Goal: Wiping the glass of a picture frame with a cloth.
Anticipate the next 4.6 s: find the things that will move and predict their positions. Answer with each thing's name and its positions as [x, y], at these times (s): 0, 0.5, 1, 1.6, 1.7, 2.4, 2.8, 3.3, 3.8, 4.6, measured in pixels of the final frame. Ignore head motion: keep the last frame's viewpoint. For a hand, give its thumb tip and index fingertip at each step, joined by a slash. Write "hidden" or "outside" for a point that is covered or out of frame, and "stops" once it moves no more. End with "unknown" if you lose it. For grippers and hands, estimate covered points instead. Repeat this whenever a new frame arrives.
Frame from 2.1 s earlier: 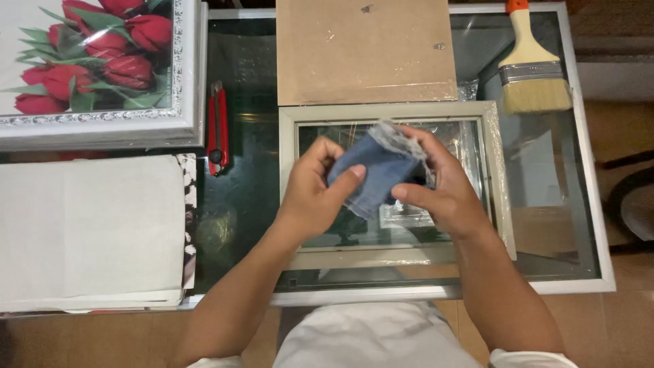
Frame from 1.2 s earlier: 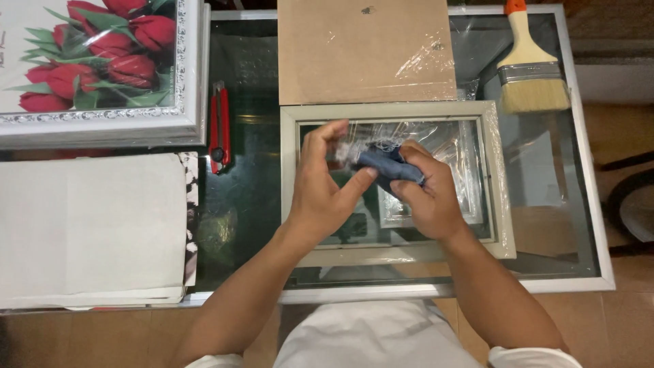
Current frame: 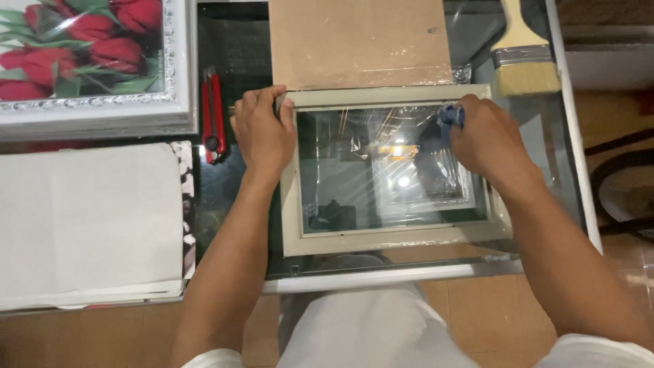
blue denim cloth: [451, 118] [348, 119] [458, 120] [403, 128] [337, 128] [383, 140] [324, 156] [445, 198] [390, 150] [437, 133]
right hand: [456, 132]/[461, 117] [356, 134]/[358, 124] [448, 120]/[481, 94] [395, 141]/[413, 109] [337, 141]/[346, 114] [379, 154]/[381, 131] [327, 171]/[318, 162] [453, 214]/[437, 204] [394, 156]/[403, 141] [437, 140]/[446, 138]

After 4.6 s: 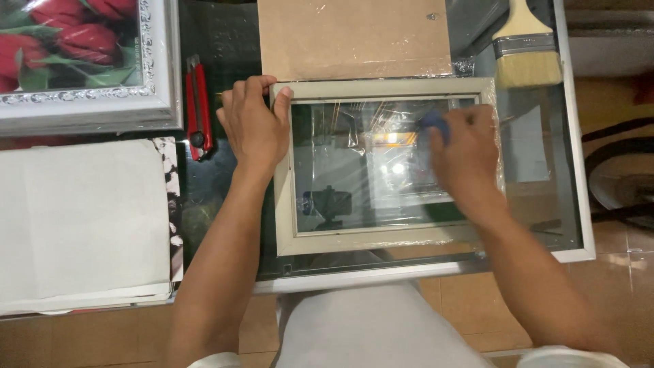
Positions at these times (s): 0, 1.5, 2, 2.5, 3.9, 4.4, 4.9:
blue denim cloth: [433, 126] [425, 118] [469, 207] [305, 192] [316, 137] [341, 135] [316, 216]
left hand: [289, 92]/[273, 85] [279, 90]/[271, 82] [280, 94]/[273, 85] [280, 90]/[272, 81] [287, 95]/[278, 87] [282, 91]/[277, 84] [275, 89]/[272, 81]
right hand: [433, 133]/[442, 132] [432, 119]/[433, 108] [478, 219]/[470, 208] [314, 201]/[309, 192] [326, 149]/[328, 138] [344, 145]/[347, 132] [327, 226]/[313, 218]

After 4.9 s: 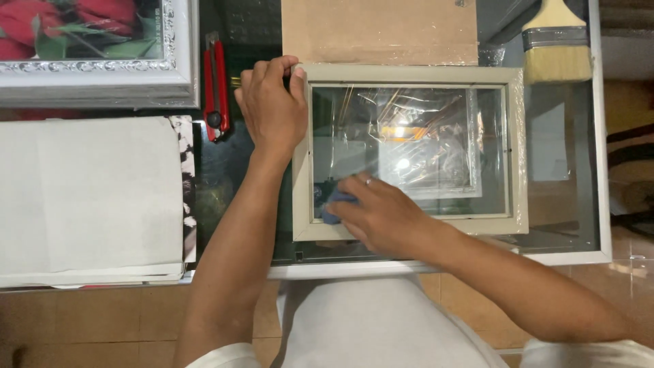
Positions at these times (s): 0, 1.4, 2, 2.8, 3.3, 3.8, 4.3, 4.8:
blue denim cloth: [335, 205] [478, 108] [490, 131] [441, 155] [492, 172] [362, 177] [323, 180] [472, 136]
left hand: [298, 73]/[294, 64] [305, 76]/[295, 65] [306, 76]/[297, 67] [304, 75]/[295, 64] [309, 78]/[300, 67] [307, 78]/[299, 67] [304, 76]/[295, 66] [300, 111]/[287, 80]
right hand: [345, 216]/[332, 207] [477, 119]/[490, 107] [488, 144]/[498, 129] [445, 175]/[450, 145] [491, 189]/[508, 166] [375, 197]/[372, 166] [336, 197]/[332, 170] [473, 153]/[483, 127]

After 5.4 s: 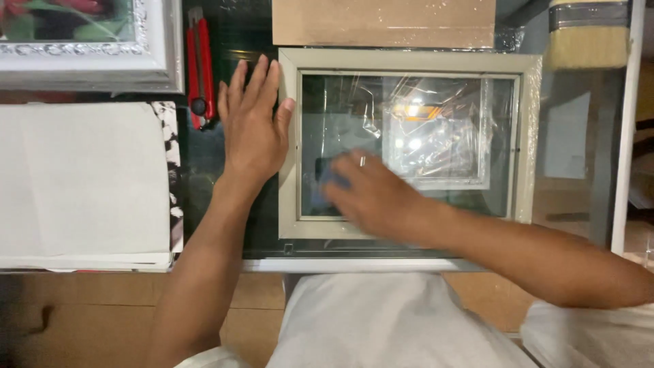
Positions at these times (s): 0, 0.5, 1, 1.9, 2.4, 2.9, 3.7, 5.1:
blue denim cloth: [331, 185] [323, 204] [338, 159] [356, 143] [373, 142] [390, 174] [461, 91] [400, 125]
left hand: [288, 100]/[275, 65] [285, 102]/[277, 66] [285, 105]/[280, 67] [285, 106]/[284, 72] [286, 107]/[285, 69] [286, 106]/[287, 68] [284, 103]/[284, 67] [402, 113]/[395, 98]
right hand: [343, 201]/[327, 187] [334, 210]/[323, 202] [348, 161]/[346, 149] [370, 146]/[363, 134] [383, 147]/[383, 130] [401, 187]/[399, 172] [474, 99]/[469, 83] [491, 105]/[495, 73]

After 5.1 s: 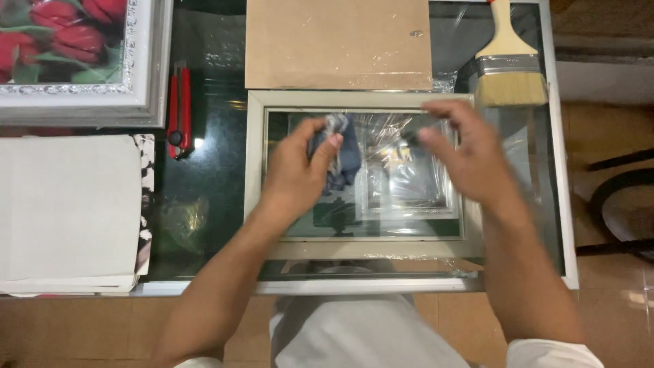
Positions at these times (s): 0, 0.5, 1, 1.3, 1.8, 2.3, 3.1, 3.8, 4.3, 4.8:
blue denim cloth: [340, 153] [298, 149] [320, 148] [333, 147] [309, 158] [283, 168] [283, 201] [307, 202] [318, 175] [328, 149]
left hand: [339, 143]/[336, 132] [287, 119]/[283, 122] [457, 130]/[456, 126] [330, 140]/[316, 127] [444, 149]/[441, 143] [273, 152]/[263, 145] [277, 179]/[265, 176] [295, 171]/[291, 166] [458, 154]/[453, 146] [321, 131]/[310, 128]
right hand: [419, 135]/[421, 110] [467, 97]/[469, 95] [470, 103]/[463, 94] [472, 97]/[466, 94] [467, 98]/[467, 98] [468, 93]/[467, 99] [468, 93]/[466, 98] [469, 92]/[468, 98] [473, 99]/[471, 100] [472, 100]/[468, 101]

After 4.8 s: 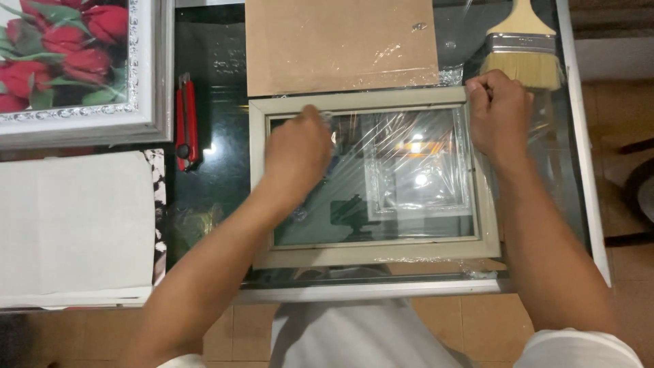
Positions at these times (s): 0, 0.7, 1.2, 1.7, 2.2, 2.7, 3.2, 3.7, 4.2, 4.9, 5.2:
blue denim cloth: [329, 148] [464, 210] [374, 228] [365, 182] [340, 135] [302, 125] [392, 226] [319, 213] [476, 173] [466, 142] hidden
left hand: [320, 131]/[309, 129] [455, 208]/[445, 199] [369, 235]/[370, 219] [361, 184]/[364, 177] [341, 140]/[339, 131] [301, 120]/[294, 113] [398, 225]/[394, 218] [313, 213]/[324, 223] [470, 188]/[479, 189] [458, 144]/[466, 129] [387, 124]/[382, 115]
right hand: [476, 88]/[473, 90] [457, 92]/[472, 87] [448, 97]/[471, 85] [446, 99]/[470, 86] [450, 100]/[472, 86] [448, 102]/[469, 87] [447, 102]/[469, 88] [454, 101]/[474, 86] [454, 104]/[472, 90] [455, 102]/[470, 89] [457, 99]/[472, 88]

